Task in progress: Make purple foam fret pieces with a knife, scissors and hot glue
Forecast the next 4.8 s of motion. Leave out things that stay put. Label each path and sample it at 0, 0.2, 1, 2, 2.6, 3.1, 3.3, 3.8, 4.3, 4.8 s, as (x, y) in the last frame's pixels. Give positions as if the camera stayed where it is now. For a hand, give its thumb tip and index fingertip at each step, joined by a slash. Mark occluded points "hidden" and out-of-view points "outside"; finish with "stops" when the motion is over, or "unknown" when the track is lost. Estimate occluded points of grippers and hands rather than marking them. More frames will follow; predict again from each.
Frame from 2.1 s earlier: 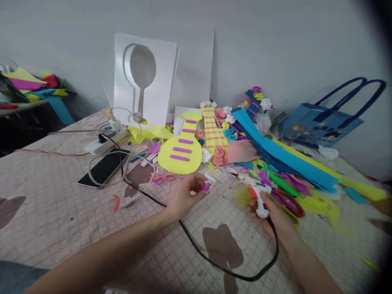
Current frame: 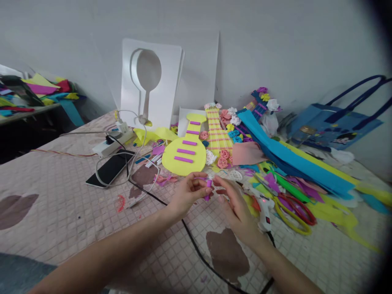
small purple foam fret piece: (208, 189) (208, 189) (209, 190) (208, 207) (205, 209) (227, 184) (226, 185) (210, 191) (218, 230) (211, 235)
left hand: (212, 190)/(206, 177) (212, 190)/(207, 178) (215, 193)/(209, 182) (215, 181)/(209, 183) (196, 176)/(192, 180) (197, 177)/(191, 190) (201, 184)/(202, 183) (217, 193)/(209, 192) (216, 236)/(222, 234) (211, 242)/(216, 241)
right hand: (220, 198)/(214, 180) (224, 196)/(217, 178) (243, 182)/(239, 204) (242, 181)/(216, 187) (212, 210)/(207, 210) (226, 188)/(225, 187) (225, 189)/(224, 190) (217, 198)/(218, 192) (218, 179)/(213, 178) (168, 176)/(165, 179)

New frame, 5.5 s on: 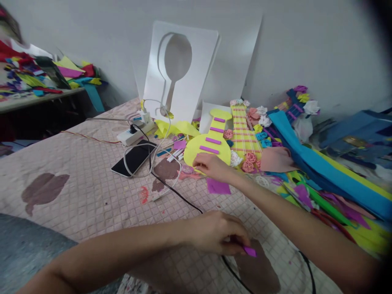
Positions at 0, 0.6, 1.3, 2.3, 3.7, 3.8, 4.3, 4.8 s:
small purple foam fret piece: (250, 252) (247, 251) (247, 249) (249, 249) (258, 192) (260, 192) (269, 199) (261, 193)
left hand: (246, 256)/(251, 256) (244, 257)/(249, 254) (240, 252)/(248, 252) (242, 254)/(250, 253) (256, 195)/(246, 194) (257, 194)/(248, 193) (268, 206)/(256, 199) (258, 199)/(250, 193)
right hand: (199, 167)/(196, 170) (197, 162)/(197, 163) (236, 181)/(231, 182) (229, 181)/(223, 181) outside outside (272, 204)/(266, 201) (280, 197)/(266, 198)

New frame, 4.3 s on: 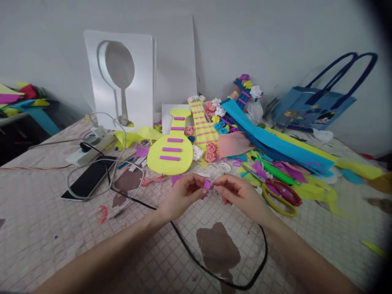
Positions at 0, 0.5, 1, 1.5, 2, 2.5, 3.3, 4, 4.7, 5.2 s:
small purple foam fret piece: (207, 185) (200, 182) (197, 184) (199, 185) (204, 190) (207, 194) (206, 195) hidden hidden hidden
left hand: (211, 192)/(206, 188) (204, 188)/(201, 184) (202, 186)/(199, 185) (204, 188)/(199, 188) (208, 194)/(203, 194) (210, 200)/(206, 195) (206, 200)/(205, 191) (209, 199)/(208, 197) (212, 194)/(214, 192) (207, 191)/(210, 194)
right hand: (218, 189)/(216, 187) (222, 181)/(215, 185) (219, 183)/(216, 186) (320, 150)/(319, 152) unknown

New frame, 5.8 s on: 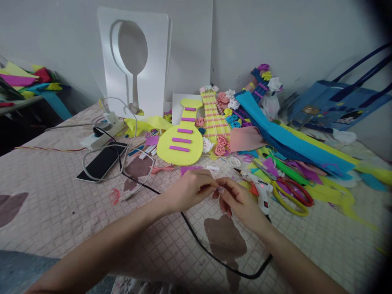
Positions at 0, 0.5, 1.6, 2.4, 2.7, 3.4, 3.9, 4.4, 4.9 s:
white hot glue gun: (263, 193) (263, 193) (263, 193) (263, 193) (262, 191) (277, 183) (267, 190) (262, 199) (258, 200)
small purple foam fret piece: hidden (202, 192) (202, 192) (205, 191) (208, 191) (212, 182) (212, 179) stops
left hand: (215, 187)/(219, 195) (199, 169)/(196, 179) (214, 188)/(215, 193) (206, 192)/(201, 192) (206, 193)/(203, 192) (214, 187)/(210, 185) (215, 184)/(210, 181) stops
right hand: (219, 188)/(213, 188) (222, 187)/(214, 188) (219, 188)/(220, 204) (274, 179)/(269, 182) (258, 196)/(271, 207) (269, 190)/(269, 190) (255, 204)/(267, 219) (250, 210)/(245, 207) (247, 210)/(243, 210)

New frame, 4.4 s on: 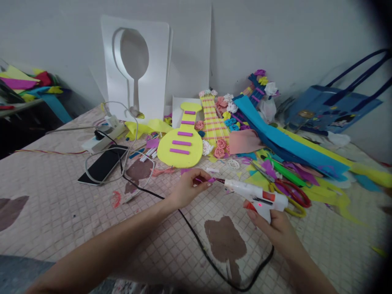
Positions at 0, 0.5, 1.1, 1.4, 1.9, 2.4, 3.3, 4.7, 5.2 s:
white hot glue gun: (260, 200) (257, 201) (257, 200) (256, 199) (259, 198) (266, 185) stops
small purple foam fret piece: (211, 180) (211, 179) (211, 178) (212, 179) (211, 177) (212, 177) (217, 181) (220, 185) (220, 186)
left hand: (213, 184)/(210, 182) (215, 184)/(210, 183) (215, 183)/(210, 183) (215, 184)/(210, 183) (214, 183)/(209, 183) (216, 183)/(210, 181) (218, 189)/(212, 181) (221, 191)/(212, 179) (220, 191)/(212, 180)
right hand: (249, 211)/(244, 209) (246, 211)/(242, 212) (247, 210)/(244, 210) (246, 209)/(243, 210) (247, 208)/(246, 207) (272, 187)/(274, 200) (228, 184)/(226, 181) (225, 185)/(225, 183) (229, 183)/(223, 185)

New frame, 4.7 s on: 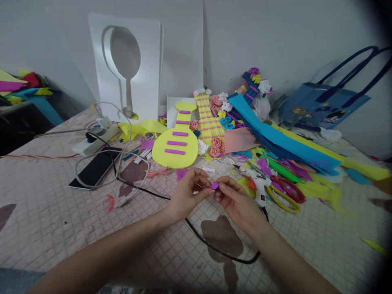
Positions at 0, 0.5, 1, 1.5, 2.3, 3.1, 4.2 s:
small purple foam fret piece: (214, 185) (214, 187) (214, 189) (214, 191) (212, 185) (207, 181) (212, 187)
left hand: (216, 191)/(207, 179) (215, 192)/(207, 180) (216, 195)/(208, 181) (217, 197)/(209, 183) (213, 191)/(207, 180) (209, 186)/(203, 175) (213, 192)/(209, 178)
right hand: (220, 185)/(220, 183) (223, 183)/(218, 185) (219, 187)/(217, 187) (220, 188)/(217, 191) (220, 185)/(218, 175) (219, 188)/(215, 171) (221, 189)/(222, 170)

